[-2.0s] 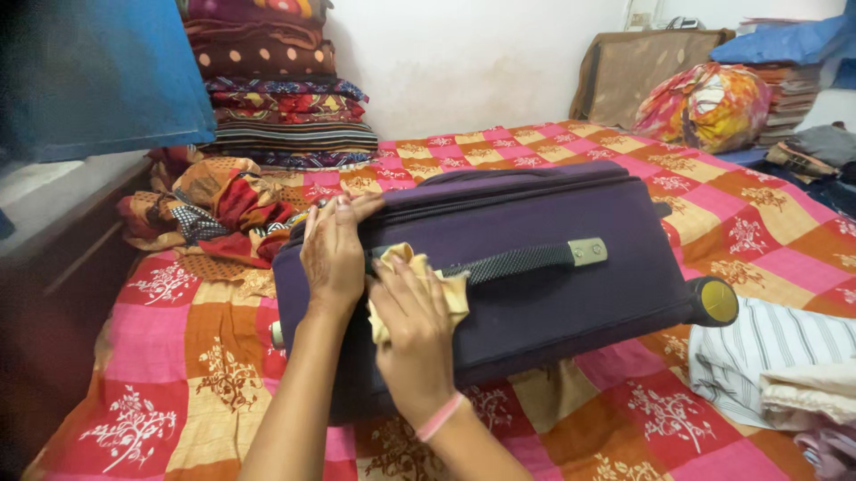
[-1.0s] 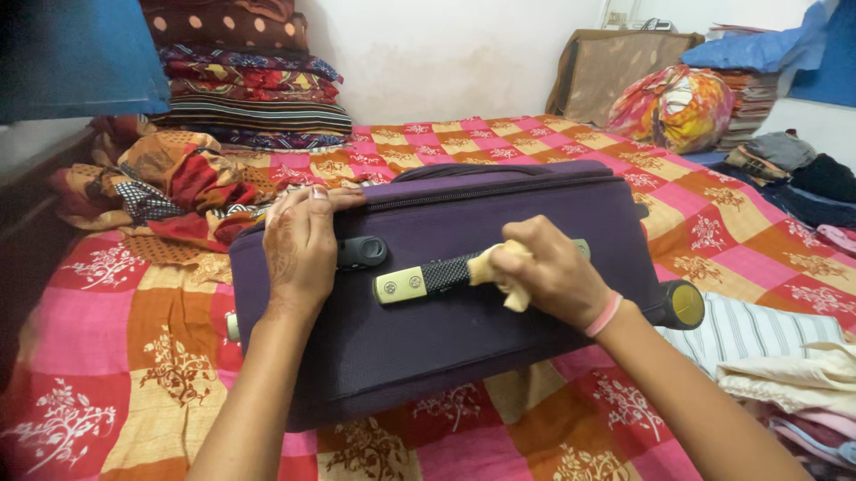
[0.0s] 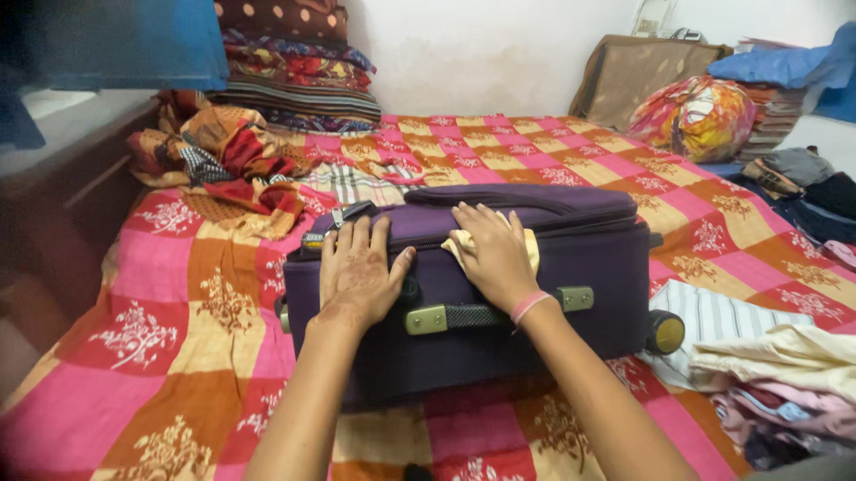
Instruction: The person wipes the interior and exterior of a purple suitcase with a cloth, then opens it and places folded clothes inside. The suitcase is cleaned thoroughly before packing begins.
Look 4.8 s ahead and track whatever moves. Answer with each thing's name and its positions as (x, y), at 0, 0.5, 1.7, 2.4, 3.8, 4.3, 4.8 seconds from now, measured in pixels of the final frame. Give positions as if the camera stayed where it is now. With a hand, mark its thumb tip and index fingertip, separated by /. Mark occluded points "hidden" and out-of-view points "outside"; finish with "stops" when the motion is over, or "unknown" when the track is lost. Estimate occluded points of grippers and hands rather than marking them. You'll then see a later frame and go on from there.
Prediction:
purple suitcase: (468, 294) (489, 324) (411, 215) (411, 202) (411, 220) (404, 208) (399, 224)
yellow wiping cloth: (498, 247) (505, 288) (386, 88) (394, 124) (440, 159) (332, 167) (431, 143)
left hand: (415, 253)/(385, 217) (411, 273)/(375, 224) (346, 118)/(337, 79) (358, 179)/(362, 140) (370, 214)/(365, 194) (362, 218)/(356, 192) (359, 221)/(356, 186)
right hand: (449, 241)/(454, 207) (424, 279)/(442, 233) (355, 100)/(350, 80) (377, 131)/(370, 109) (429, 163)/(440, 150) (327, 184)/(336, 179) (451, 133)/(456, 129)

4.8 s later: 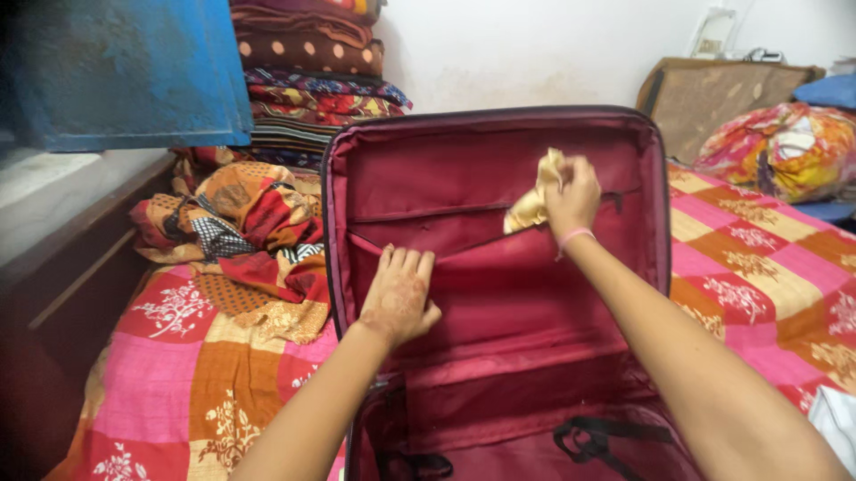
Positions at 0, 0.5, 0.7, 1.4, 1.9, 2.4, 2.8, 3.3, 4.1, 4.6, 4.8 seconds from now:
purple suitcase: (498, 321) (547, 382) stops
yellow wiping cloth: (538, 195) (445, 236) (406, 255) (314, 297) (223, 340) (243, 414) stops
left hand: (432, 303)/(427, 254) (443, 269)/(428, 252) (379, 234)/(404, 230) (316, 260)/(323, 255) (219, 305)/(227, 315) (255, 313)/(222, 281) (430, 285)/(414, 259) (781, 318)/(719, 269) outside outside outside
right hand: (554, 174)/(563, 168) (461, 193)/(463, 179) (413, 229)/(410, 225) (307, 290)/(308, 261) (224, 336)/(227, 269) (269, 328)/(274, 264) (457, 307)/(469, 251) outside outside outside outside

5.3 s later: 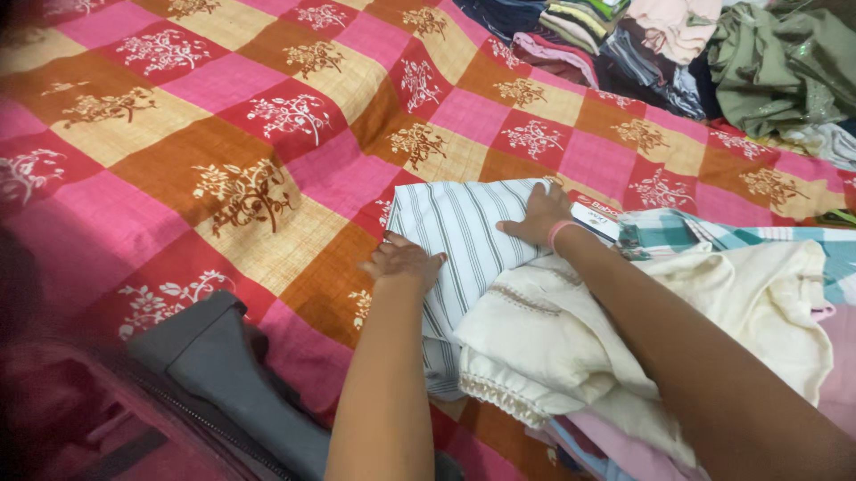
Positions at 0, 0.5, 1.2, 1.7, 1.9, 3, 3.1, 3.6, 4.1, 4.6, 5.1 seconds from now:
white striped garment: (461, 254) (462, 267) (436, 200) (198, 52) (44, 127) outside outside outside outside outside outside
left hand: (445, 254)/(383, 231) (449, 249)/(417, 239) (411, 172)/(396, 173) (105, 13)/outside outside outside outside outside outside (74, 426)/(7, 351) (256, 158)/(258, 136)
right hand: (499, 228)/(545, 187) (496, 248)/(547, 211) (474, 180)/(485, 147) outside (76, 1)/outside outside/(49, 385) outside/(63, 404) (23, 392)/(21, 367) (140, 411)/(139, 410) (5, 369)/(16, 344) (315, 189)/(309, 181)

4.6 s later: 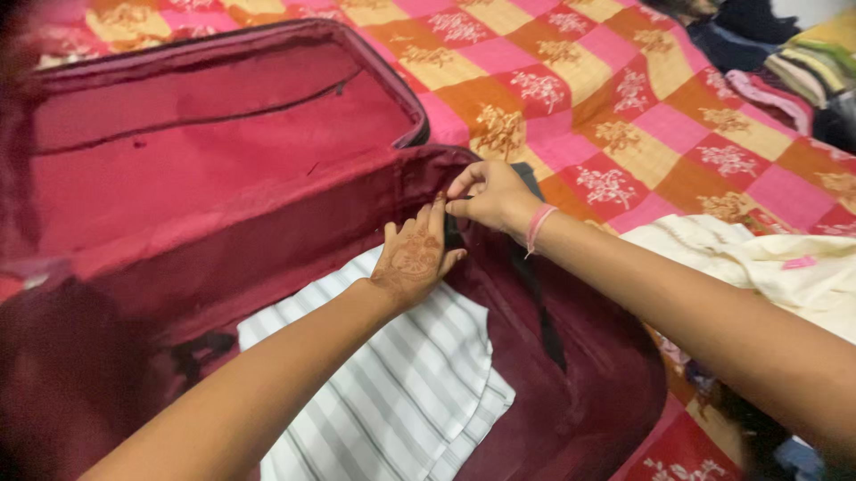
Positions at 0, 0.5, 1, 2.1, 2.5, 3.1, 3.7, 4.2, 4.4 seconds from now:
white striped garment: (381, 381) (381, 381) (381, 381) (382, 388) (377, 372) (418, 351) (453, 336) stops
left hand: (462, 253)/(440, 199) (591, 128)/(600, 114) (540, 153)/(543, 147) (382, 299)/(356, 268) (309, 354)/(234, 367) (351, 334)/(305, 302) (420, 302)/(391, 249) (371, 272)/(335, 252) (344, 275)/(349, 255)
right hand: (447, 207)/(451, 196) (632, 158)/(627, 152) (570, 195)/(568, 191) (402, 298)/(434, 279) (376, 325)/(411, 290) (421, 296)/(427, 268) (416, 296)/(405, 241) (430, 256)/(430, 230) (433, 255)/(435, 227)

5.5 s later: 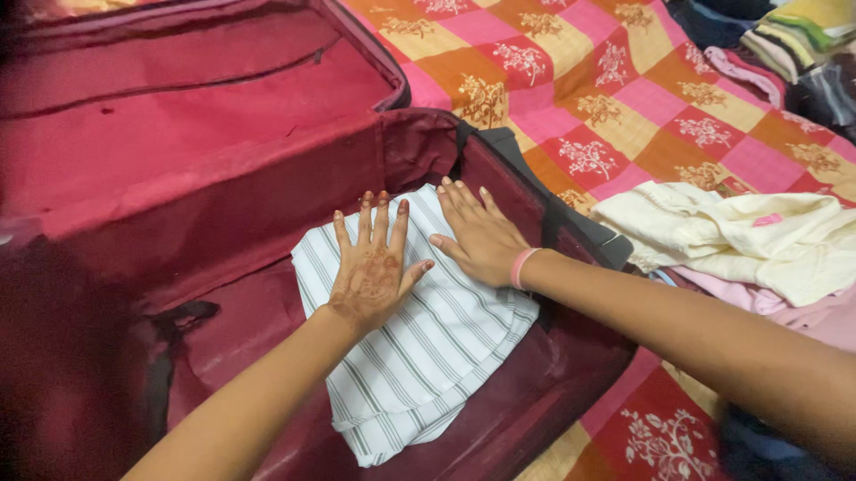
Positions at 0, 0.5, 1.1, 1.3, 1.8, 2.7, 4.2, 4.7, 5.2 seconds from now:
white striped garment: (412, 327) (434, 317) stops
cream embroidered garment: (736, 238) (736, 238) (736, 238) (736, 238) (777, 236) (770, 257) (439, 289) (428, 280) (412, 294)
left hand: (430, 264)/(400, 200) (602, 236)/(577, 153) (788, 201)/(748, 121) (803, 196)/(744, 138) (700, 198)/(624, 215) (700, 212)/(677, 204) (376, 241)/(371, 238) (407, 322)/(395, 252) (463, 326)/(425, 320)
right hand: (433, 238)/(441, 187) (599, 157)/(606, 100) (734, 166)/(734, 112) (793, 151)/(789, 138) (817, 180)/(815, 192) (786, 227)/(799, 219) (463, 220)/(468, 208) (491, 278)/(437, 246) (515, 313)/(492, 285)

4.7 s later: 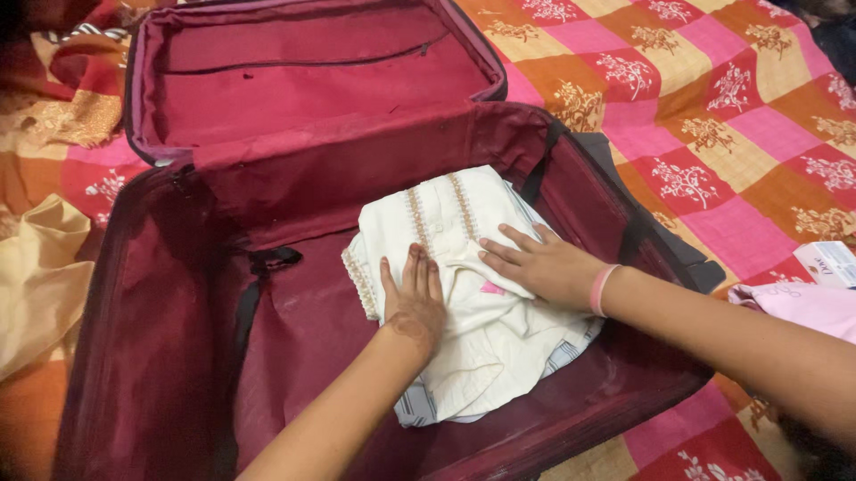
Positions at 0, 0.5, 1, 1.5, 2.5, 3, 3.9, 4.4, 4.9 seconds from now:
cream embroidered garment: (461, 287) (441, 300) (429, 316) (427, 324) (451, 306) stops
light pink garment: (802, 310) (802, 310) (802, 310) (802, 310) (802, 310) (802, 310) outside outside outside
left hand: (428, 326)/(429, 252) (482, 343)/(447, 328) (415, 292)/(380, 239) (416, 282)/(395, 231) outside (795, 311)/(763, 307) (783, 349)/(759, 357) (758, 319)/(721, 303) (851, 293)/(845, 278)
right hand: (527, 298)/(473, 253) (545, 342)/(526, 306) (436, 297)/(441, 231) (458, 282)/(480, 214) outside (816, 307)/(807, 306) (827, 325)/(829, 328) (832, 329)/(823, 319) outside/(855, 269)

